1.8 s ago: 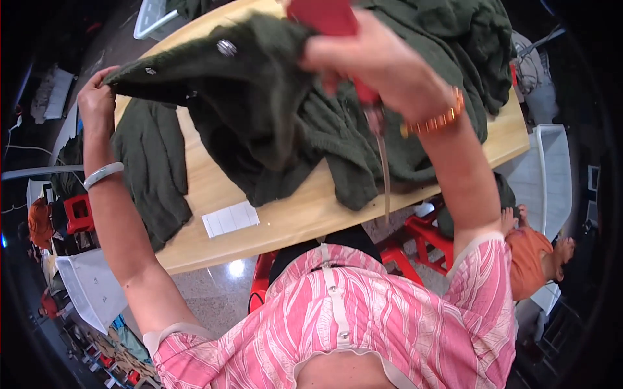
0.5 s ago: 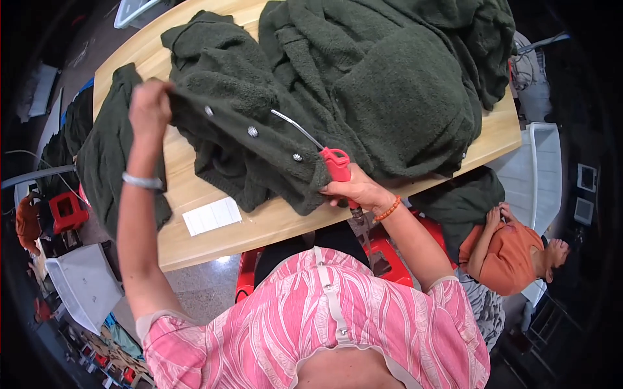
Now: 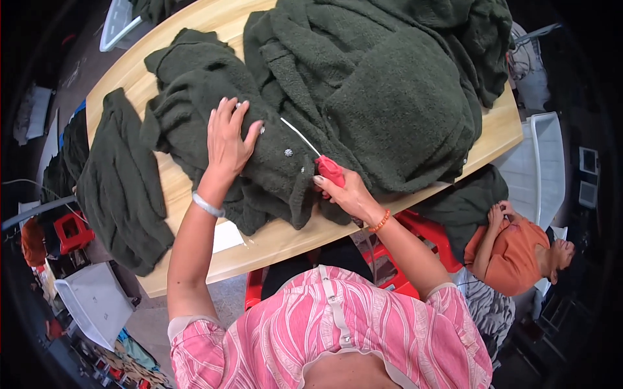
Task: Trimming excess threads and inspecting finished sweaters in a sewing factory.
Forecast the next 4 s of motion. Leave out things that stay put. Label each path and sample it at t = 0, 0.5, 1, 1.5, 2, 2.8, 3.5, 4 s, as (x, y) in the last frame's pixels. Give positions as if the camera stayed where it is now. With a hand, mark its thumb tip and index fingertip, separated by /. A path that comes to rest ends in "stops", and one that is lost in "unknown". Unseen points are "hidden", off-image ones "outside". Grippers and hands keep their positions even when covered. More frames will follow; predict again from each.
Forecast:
red air blow gun with metal nozzle: (329, 170) (298, 157) (302, 163) (340, 207) (353, 224) (331, 201) (327, 202) (326, 206)
left hand: (255, 122)/(246, 99) (258, 137)/(246, 110) (258, 142)/(254, 116) (291, 176)/(283, 149) (296, 187)/(296, 166) (265, 148)/(261, 142) (252, 134)/(239, 117) (264, 157)/(254, 134)
right hand: (317, 181)/(320, 183) (298, 170)/(314, 165) (303, 175)/(318, 170) (339, 218)/(351, 210) (355, 234)/(365, 228) (330, 211)/(343, 205) (325, 210)/(338, 205) (324, 221)/(338, 215)

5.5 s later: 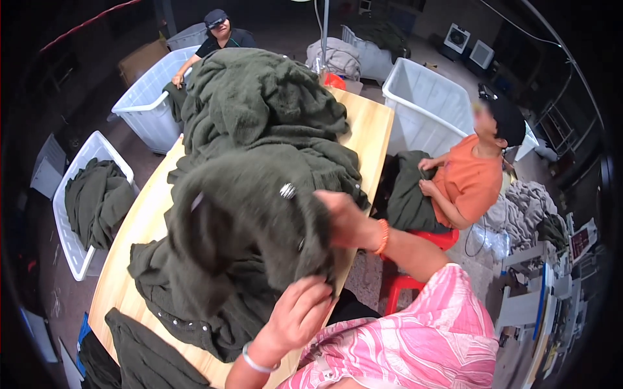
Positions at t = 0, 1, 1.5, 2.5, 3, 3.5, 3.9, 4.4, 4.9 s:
red air blow gun with metal nozzle: hidden (380, 155) (394, 186) (351, 202) (292, 270) (254, 320) (247, 320) (238, 318) (208, 320)
dark green buttoned cardigan: (253, 219) (364, 114) stops
left hand: (330, 299)/(326, 296) (305, 153)/(290, 133) (348, 94)/(342, 97) (331, 182)/(345, 184) (223, 286)/(219, 285) (225, 325)/(206, 320) (227, 328)/(211, 323) (195, 329)/(181, 326) (194, 328)/(182, 327)
right hand: (306, 229)/(302, 212) (376, 158)/(379, 160) (390, 188)/(390, 186) (354, 209)/(343, 184) (298, 273)/(282, 265) (260, 319)/(261, 313) (253, 319)/(251, 312) (246, 320)/(242, 313) (215, 321)/(214, 314)

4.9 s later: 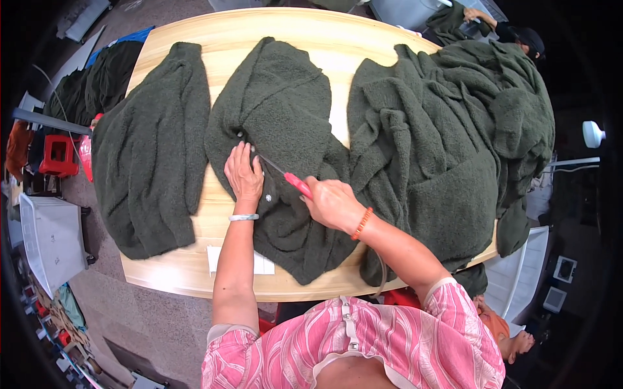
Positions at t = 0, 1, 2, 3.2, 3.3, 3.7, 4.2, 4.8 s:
red air blow gun with metal nozzle: (298, 185) (311, 211) (380, 231) (391, 263) (393, 266) (381, 302) (383, 291) (368, 286)
dark green buttoned cardigan: (280, 151) (290, 143) (289, 169) (286, 187) (289, 188) (284, 191) (285, 190) (282, 182)
left hand: (256, 158)/(246, 142) (256, 148)/(252, 136) (284, 224)/(275, 208) (328, 274)/(313, 255) (329, 270)/(322, 256) (321, 256)/(320, 248) (322, 259)/(319, 250) (316, 254)/(316, 246)
right hand: (305, 196)/(312, 190) (316, 228)/(326, 219) (377, 242)/(379, 231) (394, 272)/(393, 260) (395, 275)/(394, 263) (390, 308)/(393, 300) (388, 300)/(388, 287) (376, 293)/(379, 285)

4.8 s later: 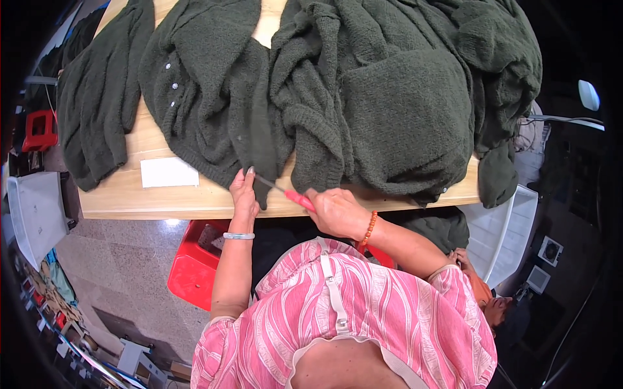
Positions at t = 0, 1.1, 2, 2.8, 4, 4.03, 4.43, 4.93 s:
red air blow gun with metal nozzle: (300, 200) (292, 179) (298, 195) (295, 206) hidden hidden hidden (454, 175)
dark green buttoned cardigan: (212, 92) (213, 87) (214, 93) (217, 86) (313, 99) (336, 96) (539, 154) (495, 170)
stack of dark green cardigans: (385, 107) (385, 107) (385, 107) (385, 107) (385, 107) (385, 107) (385, 107) (361, 98)
left hand: (251, 169)/(252, 162) (243, 144)/(243, 142) (238, 159)/(242, 159) (243, 161)/(247, 159) (443, 280)/(480, 278) (457, 277)/(491, 271) (561, 183)/(573, 186) (410, 158)/(428, 136)
right hand: (310, 210)/(314, 200) (299, 189)/(308, 183) (306, 212)/(311, 203) (308, 214)/(312, 206) (417, 188)/(428, 171) (443, 193)/(458, 164) (544, 196)/(545, 195) (448, 178)/(455, 170)

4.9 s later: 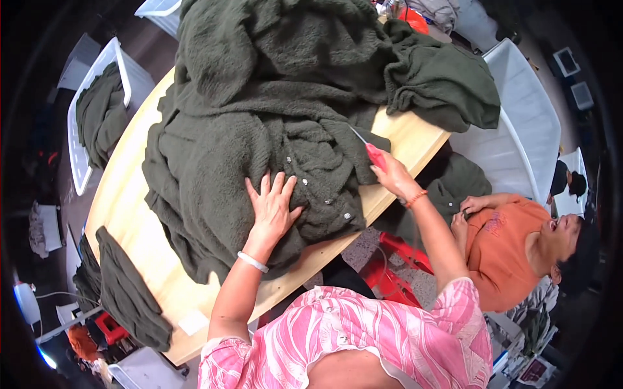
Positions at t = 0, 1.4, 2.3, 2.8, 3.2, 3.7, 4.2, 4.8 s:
red air blow gun with metal nozzle: (376, 157) (344, 121) hidden hidden hidden (357, 127) (305, 182) (306, 195)
dark green buttoned cardigan: hidden hidden (238, 66) (228, 66) (224, 98) (148, 143) (148, 143) (167, 112)
stack of dark green cardigans: (248, 185) (178, 202) (145, 251) stops
heap of dark green cardigans: (277, 49) (277, 49) (264, 94) (256, 100) (250, 131) (229, 150) stops
left hand: (298, 208)/(292, 177) (188, 229)/(180, 206) (189, 103)/(201, 103) (232, 82)/(243, 86) (185, 140)/(195, 140) (139, 238)/(130, 230) (150, 266)/(137, 269) (142, 169)/(147, 166)
right hand: (371, 167)/(373, 150) (337, 136)/(342, 119) (320, 51)/(314, 52) (315, 94)/(310, 96) (305, 118)/(299, 117) (345, 138)/(348, 124) (299, 194)/(300, 174) (301, 205)/(300, 183)

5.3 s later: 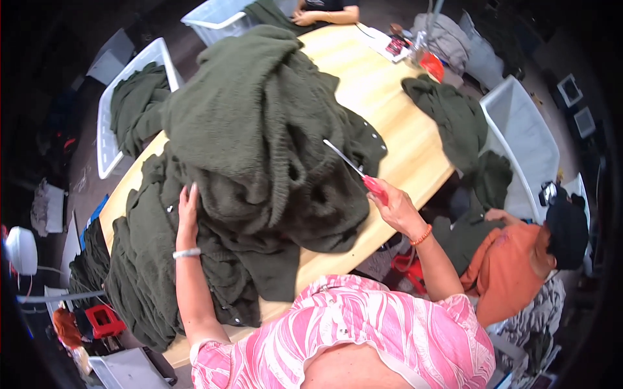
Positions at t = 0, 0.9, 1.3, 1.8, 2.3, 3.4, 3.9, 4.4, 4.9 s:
red air blow gun with metal nozzle: (375, 189) (358, 197) (361, 203) (362, 186) (260, 137) (285, 95) (288, 101) (251, 99) (366, 66)
dark green buttoned cardigan: (238, 117) (230, 135) (234, 120) (219, 136) (193, 84) (205, 118) (192, 84) (181, 73) (252, 111)
left hand: (198, 186)/(191, 183) (271, 233)/(248, 213) (239, 217)/(242, 207) (166, 128)/(172, 116) unknown
right hand: (372, 196)/(371, 180) (356, 203)/(353, 193) (358, 210)/(357, 198) (356, 193)/(352, 180) (252, 156)/(236, 134) (261, 126)/(242, 117) (268, 138)/(257, 124) (230, 144)/(231, 118) (327, 104)/(331, 72)

